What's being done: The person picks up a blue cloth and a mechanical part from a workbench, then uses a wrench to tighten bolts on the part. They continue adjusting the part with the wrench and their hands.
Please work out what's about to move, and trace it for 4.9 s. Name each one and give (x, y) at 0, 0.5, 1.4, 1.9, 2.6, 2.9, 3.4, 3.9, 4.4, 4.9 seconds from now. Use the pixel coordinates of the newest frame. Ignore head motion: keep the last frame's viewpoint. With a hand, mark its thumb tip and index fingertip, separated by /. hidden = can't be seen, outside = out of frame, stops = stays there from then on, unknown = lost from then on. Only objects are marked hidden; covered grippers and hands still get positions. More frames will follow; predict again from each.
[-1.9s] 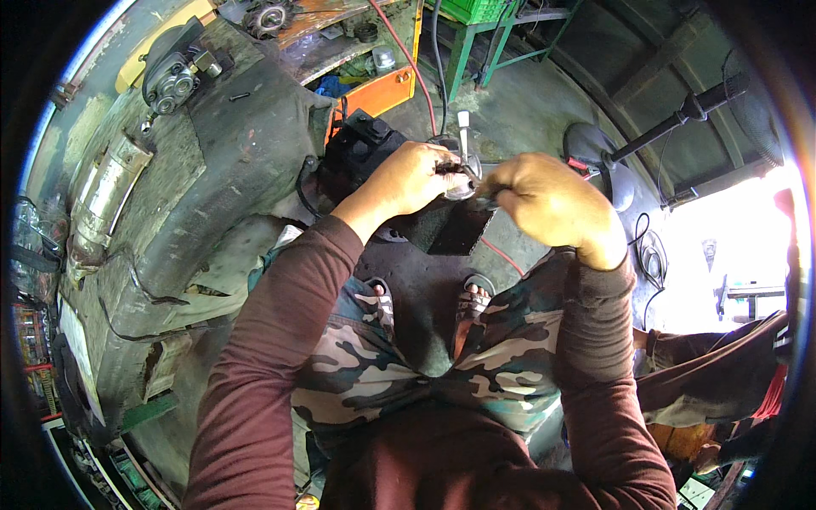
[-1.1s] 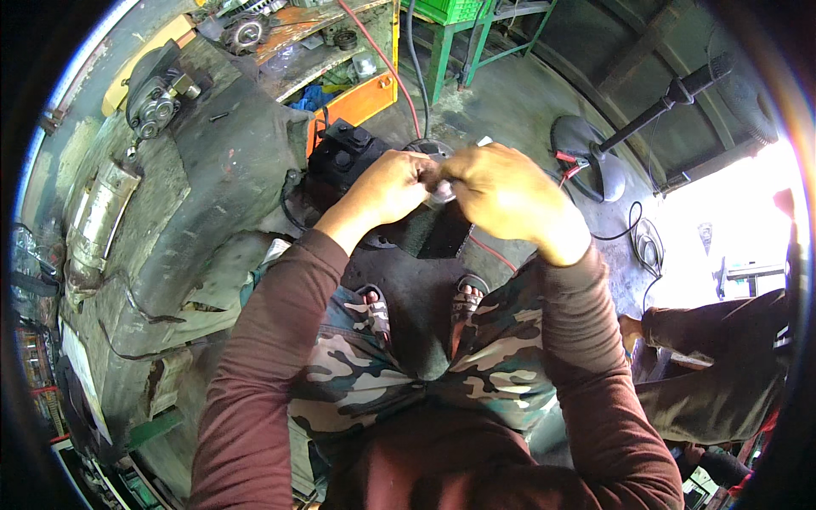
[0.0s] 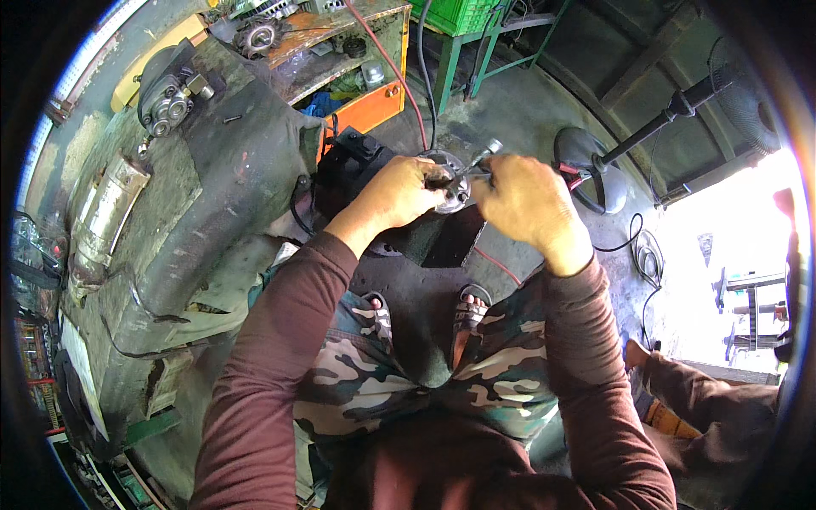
three-way metal socket wrench: (464, 173) (445, 188) (514, 166) stops
left hand: (447, 197)/(446, 188) (429, 203)/(431, 180) stops
right hand: (487, 182)/(495, 182) (476, 194)/(459, 181) (514, 168)/(515, 168) (513, 170)/(515, 172) (509, 172)/(510, 170) (509, 175)/(506, 168) (508, 175)/(506, 167) (510, 175)/(508, 168) stops

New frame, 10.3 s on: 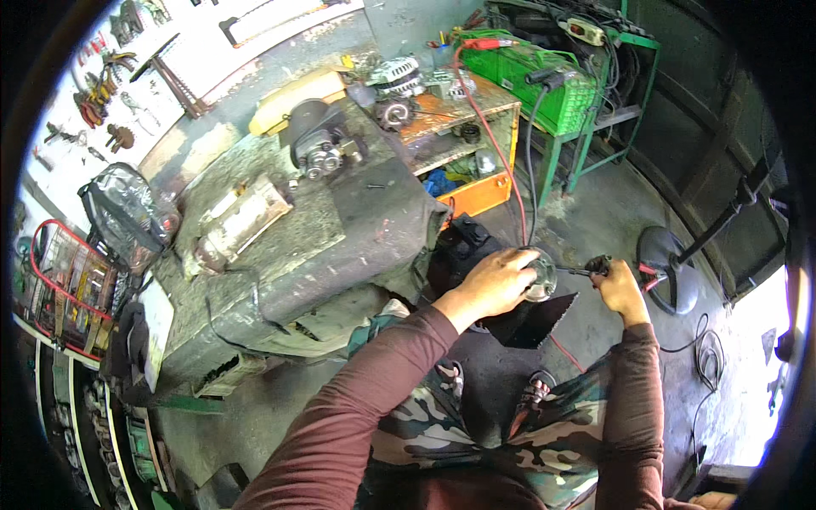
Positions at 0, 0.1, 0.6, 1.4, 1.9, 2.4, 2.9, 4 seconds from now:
three-way metal socket wrench: (592, 269) (592, 269) (591, 263) (596, 259) (583, 259) (565, 272) (589, 264) (573, 276)
small dark bolt: (472, 236) (467, 233) (427, 204) (375, 183) stops
left hand: (527, 291)/(527, 275) (525, 291)/(528, 277) (445, 207)/(436, 197) (444, 227)/(439, 209) (524, 303)/(526, 240) (527, 302)/(528, 238) (525, 301)/(529, 238) (534, 303)/(543, 250)
right hand: (593, 277)/(590, 272) (594, 277)/(591, 272) (591, 270)/(588, 264) (589, 257)/(591, 254) (579, 262)/(585, 250) (562, 274)/(572, 274) (579, 260)/(578, 263) (564, 267)/(575, 269)

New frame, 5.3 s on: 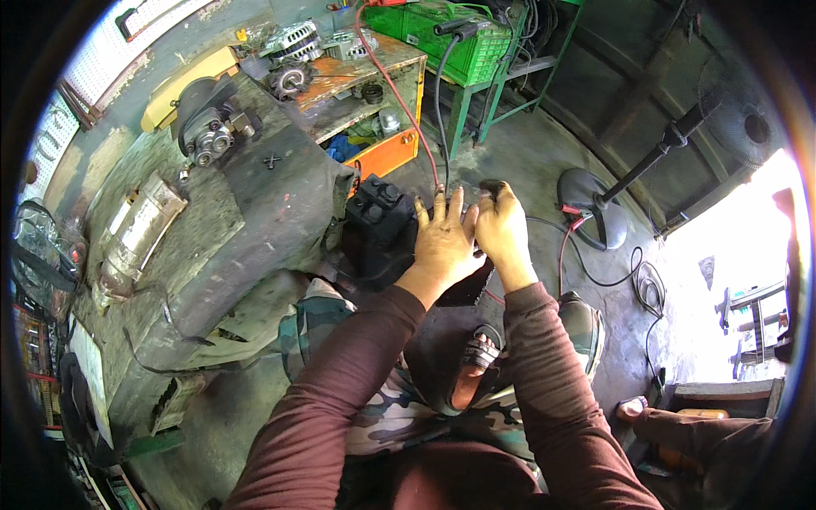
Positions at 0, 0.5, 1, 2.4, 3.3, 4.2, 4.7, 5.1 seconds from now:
three-way metal socket wrench: (488, 195) (486, 192) (482, 191) (508, 230) (477, 223) (495, 231) (503, 223) (487, 234)
left hand: (483, 251)/(472, 201) (483, 244)/(466, 197) (481, 241)/(470, 202) (486, 246)/(486, 218) (449, 214)/(434, 194) (489, 242)/(487, 227) (498, 240)/(490, 233) (491, 248)/(484, 245)
right hand: (486, 194)/(486, 186) (480, 184)/(484, 194) (473, 191)/(477, 198) (525, 221)/(516, 218) (490, 244)/(474, 233) (495, 248)/(505, 240) (507, 204)/(515, 214) (493, 248)/(491, 231)

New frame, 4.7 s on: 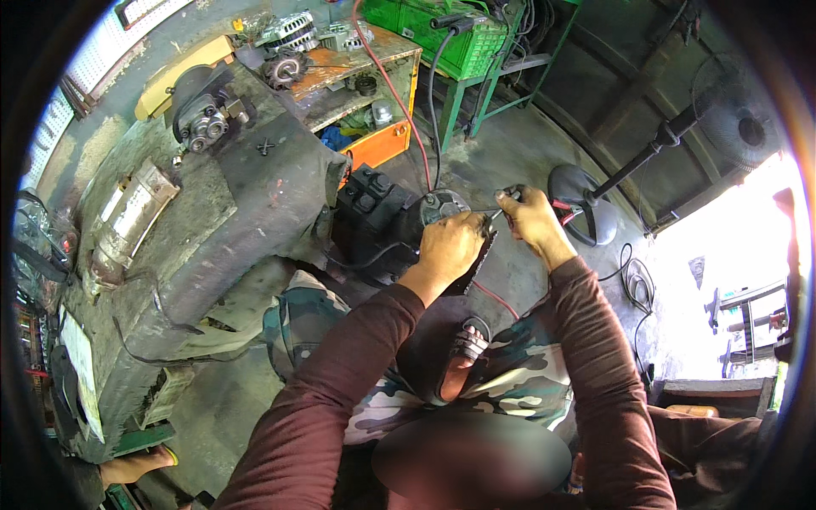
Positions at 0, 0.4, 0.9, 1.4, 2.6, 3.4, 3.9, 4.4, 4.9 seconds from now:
three-way metal socket wrench: (493, 214) (477, 224) (493, 222) (488, 212) (493, 221) (483, 223) (463, 221) (480, 220) (452, 199)
left hand: (489, 230)/(481, 223) (482, 239)/(474, 236) (489, 231)/(480, 224) (485, 222)/(476, 217) (483, 233)/(479, 221) (466, 229)/(460, 219) stops
right hand: (498, 195)/(506, 205) (483, 237)/(482, 221) (523, 219)/(517, 223) (518, 214)/(516, 228) (491, 193)/(494, 186) (479, 258)/(482, 248) (460, 197)/(466, 191) (495, 240)/(491, 238) (457, 230)/(450, 213)

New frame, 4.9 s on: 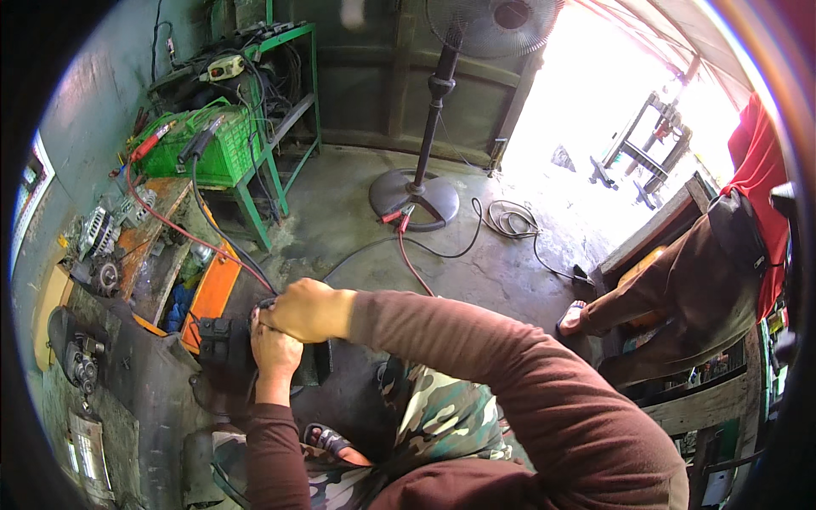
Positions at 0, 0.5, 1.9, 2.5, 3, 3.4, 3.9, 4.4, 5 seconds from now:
three-way metal socket wrench: (269, 306) (300, 302) (312, 306) (307, 305) (302, 306) (287, 300) (299, 312) (306, 310) (318, 298)
left hand: (299, 321)/(294, 311) (306, 316)/(296, 310) (317, 311)/(307, 306) (316, 306)/(312, 302) (316, 309)/(311, 305) (314, 313)/(312, 309) (316, 314)/(311, 310) stops
right hand: (290, 328)/(277, 317) (314, 276)/(317, 295) (340, 301)/(338, 305) (332, 323)/(323, 315) (332, 334)/(321, 322) (290, 316)/(289, 298) (304, 321)/(299, 305) (327, 332)/(320, 316) (349, 296)/(345, 294)

